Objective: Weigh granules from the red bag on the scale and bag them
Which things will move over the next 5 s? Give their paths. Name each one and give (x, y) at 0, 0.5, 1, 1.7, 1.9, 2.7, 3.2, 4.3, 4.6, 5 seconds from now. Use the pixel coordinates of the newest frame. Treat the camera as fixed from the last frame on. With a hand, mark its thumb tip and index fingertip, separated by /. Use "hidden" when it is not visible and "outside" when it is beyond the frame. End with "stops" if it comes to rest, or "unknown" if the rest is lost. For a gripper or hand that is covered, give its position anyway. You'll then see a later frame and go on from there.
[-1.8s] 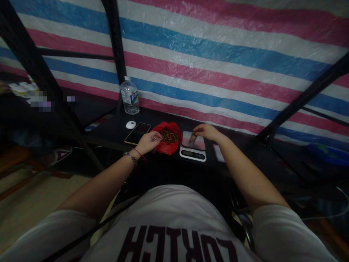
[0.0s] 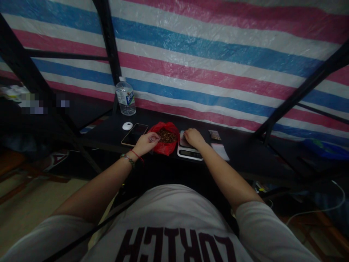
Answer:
small clear plastic bag: (153, 138) (152, 139) (152, 139) (153, 139) (153, 138) (153, 139) (171, 141) (175, 147) (176, 149) (160, 126)
left hand: (158, 140)/(159, 139) (158, 140)/(159, 139) (158, 141)/(159, 140) (158, 140)/(159, 140) (158, 140)/(159, 140) (158, 141)/(159, 140) (179, 145)/(179, 143) unknown
right hand: (185, 134)/(186, 136) (186, 135)/(186, 136) (188, 134)/(187, 135) (186, 131)/(184, 132) (186, 134)/(182, 129) (184, 135)/(184, 122) (205, 127)/(206, 120) (204, 145)/(204, 140) (203, 149)/(202, 145) (198, 132)/(196, 129)

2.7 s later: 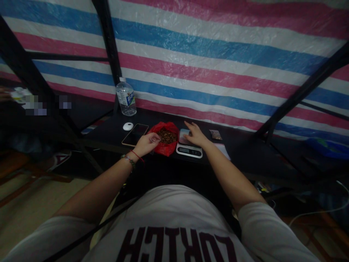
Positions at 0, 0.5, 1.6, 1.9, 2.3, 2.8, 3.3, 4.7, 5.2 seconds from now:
small clear plastic bag: (153, 139) (171, 142) (175, 148) (176, 149) (160, 126) (157, 131) (164, 138) (155, 129) (156, 130)
left hand: (159, 141)/(160, 140) (179, 146)/(179, 143) unknown
right hand: (184, 135)/(185, 122) (205, 127)/(206, 120) (205, 145)/(205, 140) (204, 149)/(203, 145) (199, 132)/(197, 129) (196, 127)/(191, 125) (167, 138)/(165, 143) (165, 139)/(163, 140) (166, 138)/(162, 138)

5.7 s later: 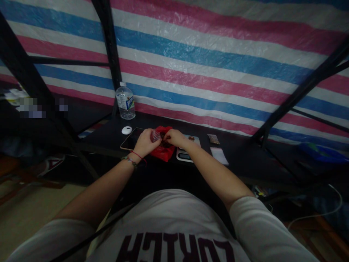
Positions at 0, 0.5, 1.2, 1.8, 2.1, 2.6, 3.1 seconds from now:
right hand: (168, 140)/(163, 141) (192, 134)/(189, 132) (193, 136)/(191, 137) (192, 136)/(190, 138) (191, 136)/(188, 136) (192, 133)/(188, 133) (191, 141)/(189, 138)

